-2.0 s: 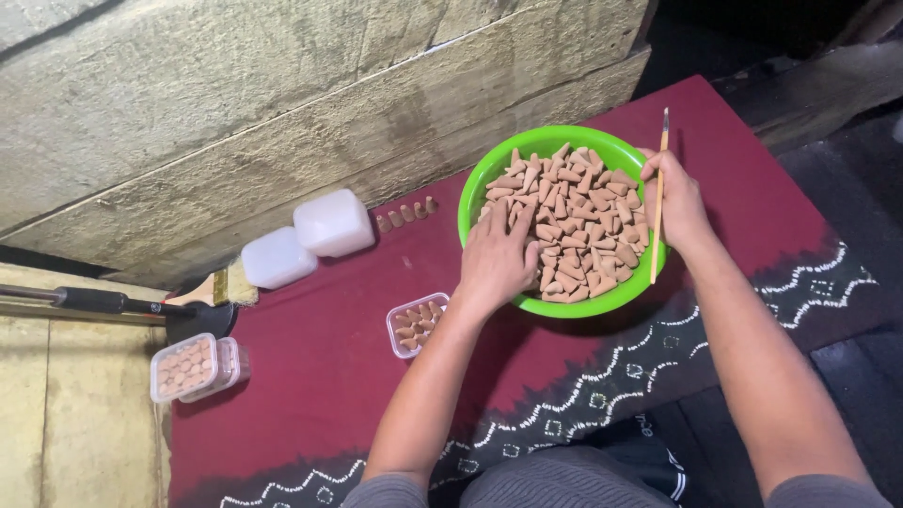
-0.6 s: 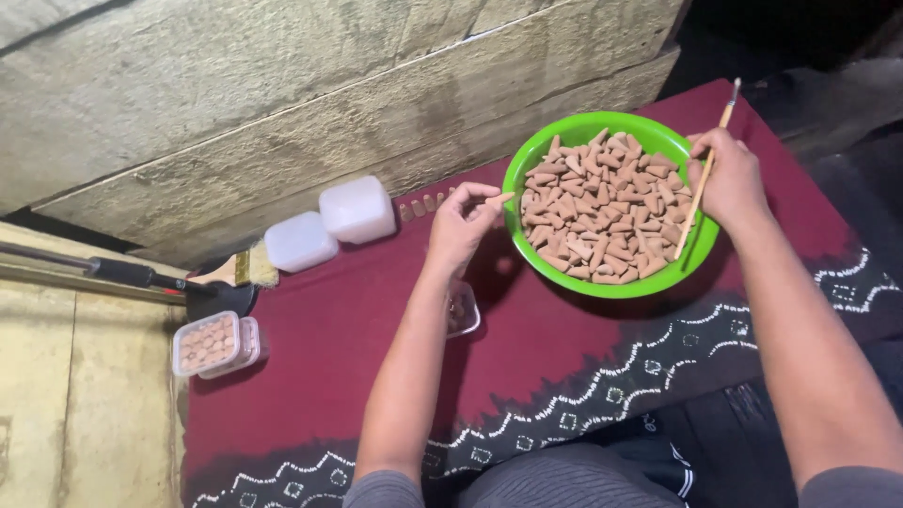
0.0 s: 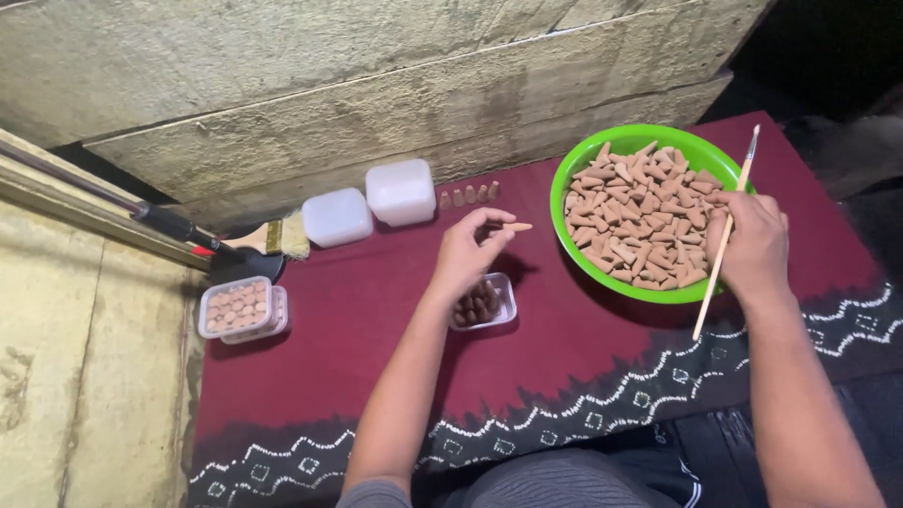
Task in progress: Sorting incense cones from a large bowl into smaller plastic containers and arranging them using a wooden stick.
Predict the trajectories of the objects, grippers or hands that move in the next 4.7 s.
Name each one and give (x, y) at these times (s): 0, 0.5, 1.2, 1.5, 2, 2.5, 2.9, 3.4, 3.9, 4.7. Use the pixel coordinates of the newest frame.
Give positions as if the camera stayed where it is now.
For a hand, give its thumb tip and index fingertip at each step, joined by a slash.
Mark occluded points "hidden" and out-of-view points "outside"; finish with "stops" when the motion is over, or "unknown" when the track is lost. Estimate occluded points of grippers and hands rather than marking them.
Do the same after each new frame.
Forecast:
long thin wooden paintbrush: (727, 233) (724, 246) (745, 255) (627, 279) (564, 283) (543, 297) (547, 307) (548, 311) (552, 314) (552, 318)
brown incense cone: (518, 227) (534, 210) (558, 186) (454, 223) (434, 233) (449, 236) stops
left hand: (509, 234)/(513, 224) (605, 202)/(606, 190) (551, 193)/(571, 171) (440, 229)/(451, 211) (429, 239)/(434, 223) (447, 245)/(445, 222) stops
right hand: (720, 216)/(710, 203) (719, 230)/(709, 215) (727, 218)/(724, 203) (586, 249)/(574, 234) (526, 257)/(516, 246) (501, 273)/(496, 264) (502, 280)/(497, 274) (503, 283)/(498, 276) (502, 287)/(497, 280) (498, 293)/(495, 288)

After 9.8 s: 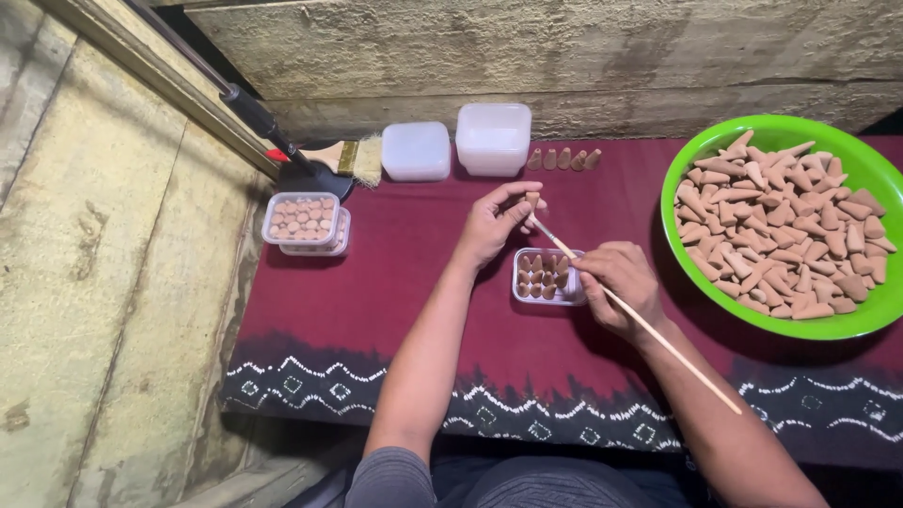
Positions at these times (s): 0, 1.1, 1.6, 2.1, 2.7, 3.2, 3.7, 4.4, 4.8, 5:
long thin wooden paintbrush: (634, 313) (631, 310) (635, 310) (638, 316) (640, 319) (637, 316) (640, 313) (668, 293) (646, 310) (646, 311)
right hand: (581, 274)/(576, 264) (588, 271)/(581, 259) (594, 273)/(587, 259) (585, 276)/(578, 266) (583, 277)/(577, 267) (586, 275)/(580, 263) (589, 273)/(581, 264) (617, 251)/(607, 249) (593, 267)/(588, 262) (591, 266)/(586, 261)

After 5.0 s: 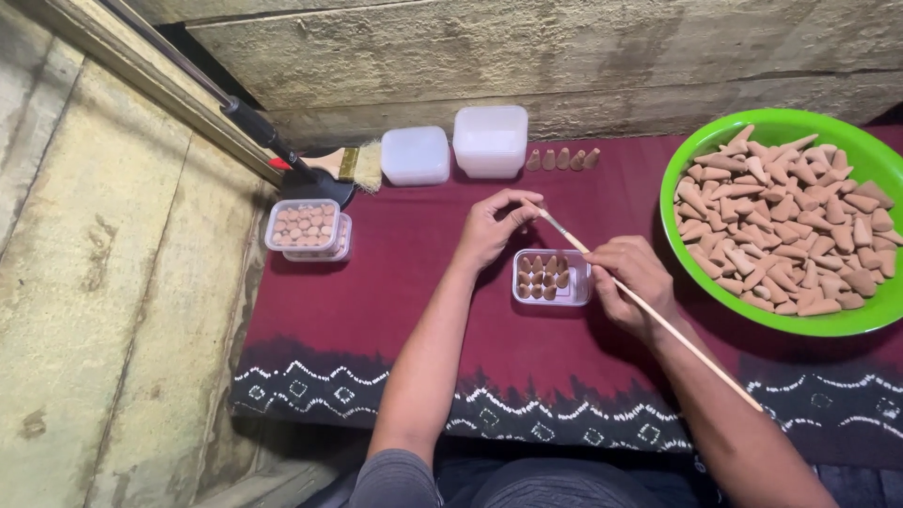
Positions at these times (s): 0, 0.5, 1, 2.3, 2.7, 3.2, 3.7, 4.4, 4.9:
long thin wooden paintbrush: (648, 309) (651, 275) (650, 274) (657, 264) stops
brown incense cone: (529, 205) (522, 200) (545, 247) hidden hidden hidden hidden hidden hidden
left hand: (535, 207)/(538, 196) (527, 208)/(527, 184) (541, 240)/(538, 229) (569, 282)/(559, 291) (566, 291)/(561, 288) (560, 292)/(558, 285) (556, 301)/(557, 297) (553, 292)/(558, 290) (568, 299)/(572, 298)
right hand: (592, 265)/(586, 260) (613, 238)/(603, 233) stops

